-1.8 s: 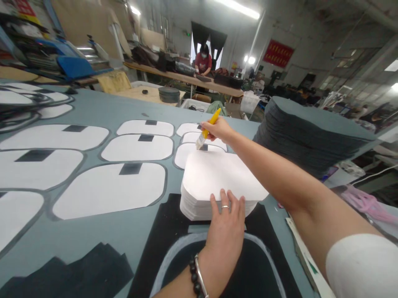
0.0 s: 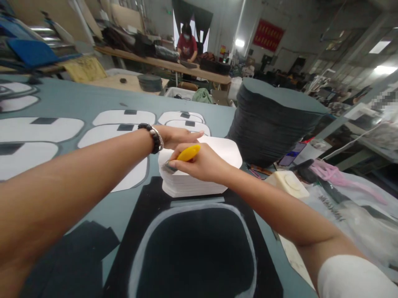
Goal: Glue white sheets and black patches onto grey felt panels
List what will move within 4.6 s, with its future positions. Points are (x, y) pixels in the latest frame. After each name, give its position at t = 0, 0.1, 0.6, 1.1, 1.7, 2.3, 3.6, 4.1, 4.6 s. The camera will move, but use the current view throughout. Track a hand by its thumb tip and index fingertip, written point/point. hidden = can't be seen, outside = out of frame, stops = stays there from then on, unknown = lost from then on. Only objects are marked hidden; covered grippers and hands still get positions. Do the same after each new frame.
yellow-handled glue brush: (183, 157) (185, 159) (256, 143) (202, 120) (160, 125) (216, 120) (229, 138) (220, 154) (277, 202)
white rounded sheet: (215, 153) (215, 153) (215, 153) (215, 153) (215, 153) (215, 153) (205, 147) (182, 83) (199, 245)
left hand: (210, 136)/(201, 152) (208, 134)/(201, 157) (215, 156)/(206, 166) (218, 181)/(210, 174) (218, 181)/(211, 171) (212, 178)/(209, 174) (193, 132)/(193, 136) unknown
right hand: (173, 163)/(175, 167) (176, 166)/(178, 168) (251, 151)/(249, 148) (198, 127)/(196, 124) (156, 132)/(156, 130) (213, 125)/(212, 124) (218, 151)/(220, 141) (207, 153)/(210, 153) (259, 214)/(266, 205)

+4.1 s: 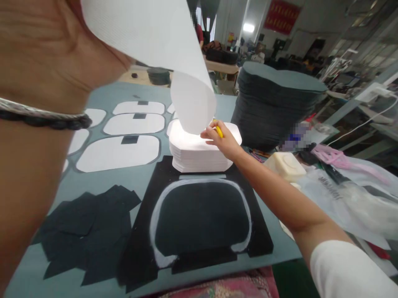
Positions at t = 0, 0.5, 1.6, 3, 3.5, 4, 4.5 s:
yellow-handled glue brush: (218, 130) (266, 169) (253, 207) (249, 202) (252, 202) (246, 200) (220, 198)
white rounded sheet: (177, 54) (191, 175) (205, 219) (198, 214) (204, 214) (201, 213) (199, 217)
right hand: (206, 128)/(210, 130) (250, 178)/(257, 172) (245, 215)/(245, 212) (245, 215)/(244, 208) (248, 214)/(245, 208) (248, 213)/(239, 205) (214, 204)/(212, 198)

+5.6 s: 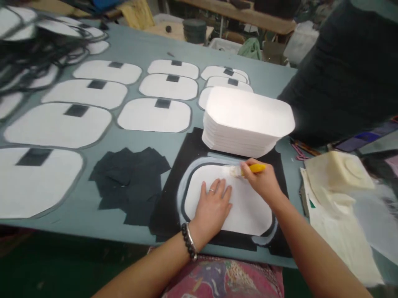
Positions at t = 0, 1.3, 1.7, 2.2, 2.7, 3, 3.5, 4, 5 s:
yellow-handled glue brush: (245, 170) (232, 183) (259, 184) (259, 185) (249, 172) (247, 172) (272, 180) (190, 207) (206, 152)
small black patch: hidden (182, 170) (236, 186) (237, 185) (233, 174) stops
left hand: (230, 203)/(231, 188) (178, 176)/(178, 180) (224, 181)/(221, 179) (235, 185)/(227, 188) (227, 174)/(221, 179) (227, 173)/(220, 176) (234, 207)/(231, 203) (236, 234)/(241, 221) (234, 209)/(237, 205)
right hand: (240, 164)/(243, 172) (214, 196)/(219, 187) (244, 188)/(250, 186) (247, 192)/(249, 187) (241, 177)/(239, 173) (240, 177)/(239, 174) (264, 180)/(258, 170) (187, 216)/(186, 219) (201, 153)/(204, 159)

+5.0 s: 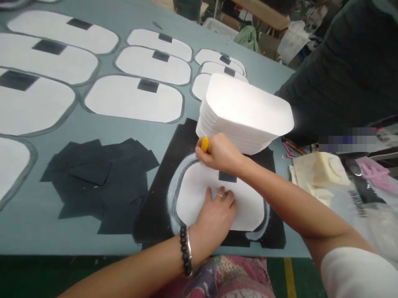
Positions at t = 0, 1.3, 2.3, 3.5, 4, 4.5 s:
yellow-handled glue brush: (204, 148) (261, 161) (291, 238) (182, 180) (212, 152) (212, 215)
left hand: (231, 208)/(233, 204) (222, 211)/(232, 202) (229, 215)/(233, 201) (235, 223)/(237, 211) (231, 221)/(235, 208) (186, 242)/(191, 237)
right hand: (198, 149)/(201, 156) (255, 156)/(255, 166) (285, 222)/(283, 239) (178, 206)/(179, 205) (196, 155)/(199, 162) (216, 237)/(211, 231)

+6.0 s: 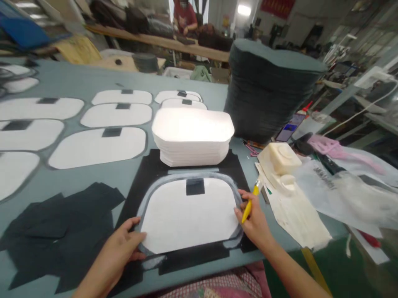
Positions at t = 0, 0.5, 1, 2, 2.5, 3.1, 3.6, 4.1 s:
yellow-handled glue brush: (251, 202) (199, 185) (121, 86) (153, 75) (259, 33) (262, 13) (263, 144) (254, 181)
white rounded sheet: (190, 214) (133, 228) (87, 123) (114, 117) stops
grey felt panel: (190, 213) (133, 226) (87, 122) (114, 117) stops
small black patch: (195, 186) (147, 189) (98, 110) (121, 109) stops
grey felt panel: (280, 55) (280, 55) (280, 55) (280, 55) (262, 52) (246, 53) (243, 97) (182, 213)
right hand: (240, 210)/(242, 200) (202, 215)/(178, 202) (129, 111)/(115, 99) (157, 94)/(154, 87) (249, 49)/(255, 39) (243, 40)/(245, 23) (250, 136)/(250, 134) (243, 188)/(251, 182)

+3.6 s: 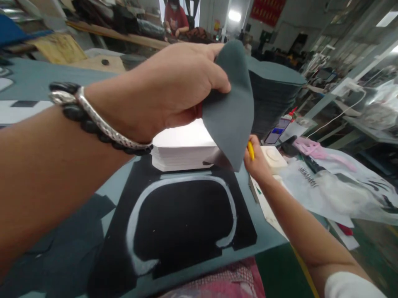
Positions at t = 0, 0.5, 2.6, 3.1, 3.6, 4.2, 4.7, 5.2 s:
yellow-handled glue brush: (251, 150) (244, 184) hidden hidden hidden (149, 107) (161, 94) (210, 101)
grey felt panel: (231, 108) (175, 218) (186, 208) stops
left hand: (207, 66)/(209, 103) (145, 182)/(146, 162) unknown
right hand: (239, 143)/(239, 141) (233, 191)/(241, 184) unknown

